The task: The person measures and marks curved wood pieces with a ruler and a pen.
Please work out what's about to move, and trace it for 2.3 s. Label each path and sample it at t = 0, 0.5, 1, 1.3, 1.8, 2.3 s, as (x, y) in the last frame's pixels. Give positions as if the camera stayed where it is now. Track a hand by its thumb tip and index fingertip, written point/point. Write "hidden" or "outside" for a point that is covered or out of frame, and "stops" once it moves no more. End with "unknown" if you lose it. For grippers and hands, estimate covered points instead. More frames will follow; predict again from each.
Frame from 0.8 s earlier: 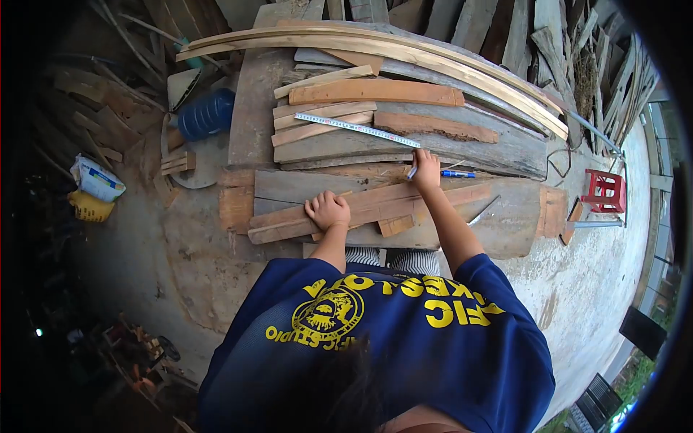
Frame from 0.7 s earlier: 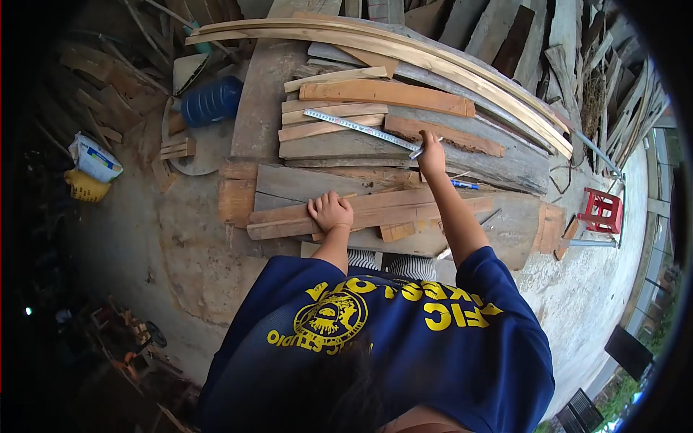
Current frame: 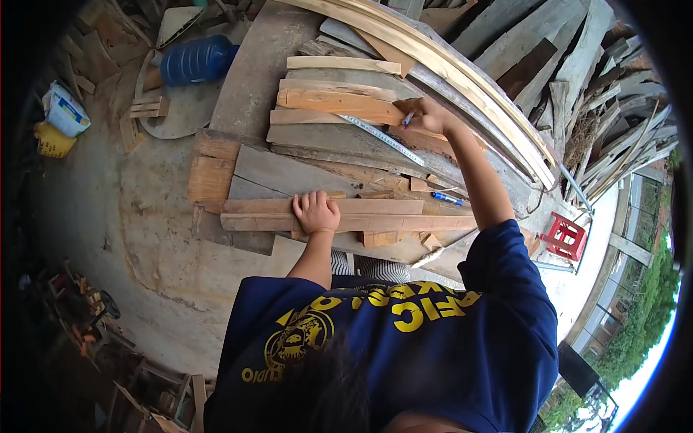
curved orange-brown wood plank: (349, 105) (434, 190) (399, 220) stops
blue and clear ballpoint pen: (408, 119) (469, 182) (399, 238) (409, 236) (432, 232) (432, 229)
right hand: (403, 125)/(400, 107) (450, 186)/(430, 197) (388, 233)/(412, 218) (406, 220)/(420, 212) (421, 215)/(422, 214) (424, 211)/(427, 212)

